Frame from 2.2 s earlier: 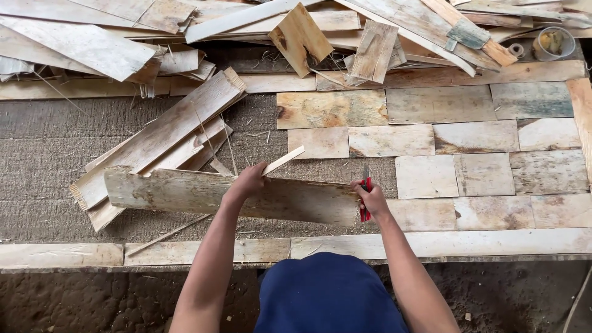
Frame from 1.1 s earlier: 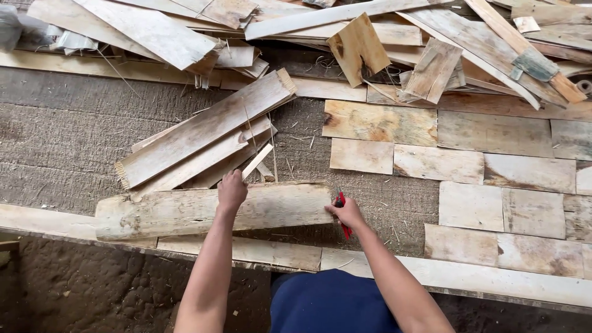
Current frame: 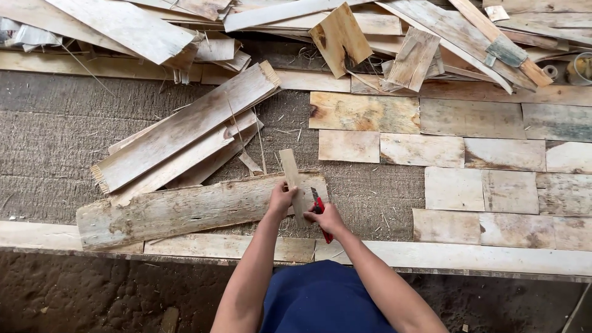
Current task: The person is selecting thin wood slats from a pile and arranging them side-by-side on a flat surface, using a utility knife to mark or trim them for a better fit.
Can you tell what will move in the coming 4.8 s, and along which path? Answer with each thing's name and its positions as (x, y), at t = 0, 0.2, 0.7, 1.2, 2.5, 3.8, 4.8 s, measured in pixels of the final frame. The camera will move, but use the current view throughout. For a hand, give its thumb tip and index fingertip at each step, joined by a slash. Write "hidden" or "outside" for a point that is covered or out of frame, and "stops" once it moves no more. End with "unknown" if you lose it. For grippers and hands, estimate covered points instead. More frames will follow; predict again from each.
red utility knife: (322, 216) (322, 219) (321, 219) (324, 215) (328, 220) (305, 179) (311, 218)
left hand: (298, 187)/(294, 182) (298, 194)/(288, 182) (300, 201)/(295, 181) (300, 207)/(296, 182) (303, 210)/(297, 183) (296, 206)/(298, 183) (302, 208)/(298, 183)
right hand: (303, 213)/(310, 211) (306, 216)/(311, 213) (307, 216)/(309, 214) (309, 217)/(313, 216) (313, 219)/(317, 219) (297, 189)/(305, 192) (307, 227)/(314, 231)

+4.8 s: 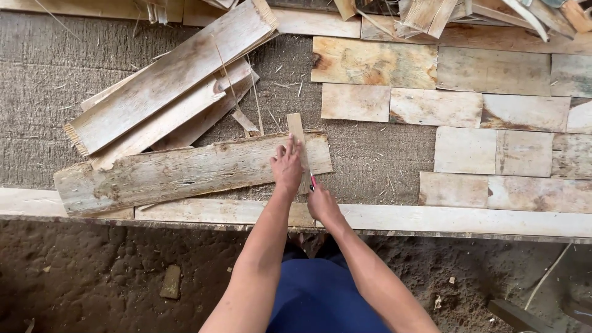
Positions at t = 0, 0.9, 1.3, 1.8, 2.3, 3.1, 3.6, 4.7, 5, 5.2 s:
long weathered wood slat: (191, 172) (191, 172) (191, 172) (191, 172) (191, 172) (191, 172) (197, 172) (210, 177) stops
narrow wooden straightedge strip: (300, 152) (298, 148) (297, 147) (298, 147) (299, 151) (299, 152) (365, 131) (366, 124) stops
red utility knife: (313, 182) (302, 129) (291, 123) (303, 158) (314, 186) (329, 172) (404, 158) (384, 138) stops
left hand: (302, 172)/(299, 144) (293, 169)/(299, 144) (291, 165)/(298, 144) (297, 167)/(299, 143) (301, 170)/(298, 143) (289, 172)/(284, 154) (285, 157)/(282, 140) (310, 147)/(311, 143) stops
right hand: (308, 192)/(315, 195) (305, 152)/(312, 156) (296, 150)/(305, 156) (302, 172)/(310, 178) (308, 191)/(315, 196) (305, 190)/(318, 178) (360, 170)/(372, 159) (323, 144)/(322, 143) stops

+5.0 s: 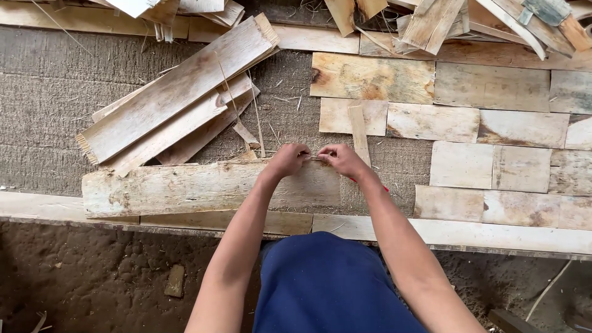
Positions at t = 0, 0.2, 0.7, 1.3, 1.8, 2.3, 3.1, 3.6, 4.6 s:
long weathered wood slat: (211, 188) (210, 188) (211, 190) (209, 188) (209, 183) (207, 177) (211, 176) (200, 178) (186, 182)
small rectangular wood piece: hidden hidden hidden hidden hidden hidden hidden (323, 149) (312, 104)
left hand: (309, 159)/(310, 156) (308, 158)/(308, 155) (309, 161)/(310, 158) (312, 156)/(311, 155) (309, 144)/(306, 145) (307, 130)/(300, 143) (308, 125)/(301, 138) (309, 126)/(302, 139) (291, 148)/(293, 144)
right hand: (319, 157)/(316, 159) (317, 156)/(315, 157) (313, 158)/(311, 158) (313, 157)/(314, 157) (324, 146)/(324, 154) (326, 134)/(320, 155) (318, 153)/(324, 162) (316, 152)/(321, 160) (328, 102)/(328, 107)

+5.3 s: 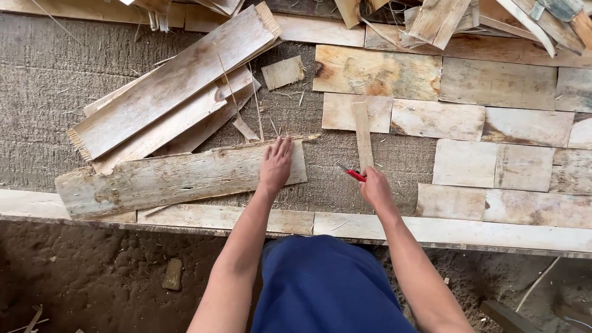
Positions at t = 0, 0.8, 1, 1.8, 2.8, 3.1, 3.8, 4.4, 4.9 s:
red utility knife: (355, 175) (293, 143) (288, 141) (287, 138) (293, 152) (293, 143) stops
right hand: (359, 184)/(362, 178) (302, 160)/(307, 163) (300, 157)/(305, 162) (293, 160)/(299, 166) (299, 167)/(304, 176) (301, 161)/(305, 166) (306, 157)/(310, 164) (302, 161)/(309, 169) (302, 160)/(308, 167)

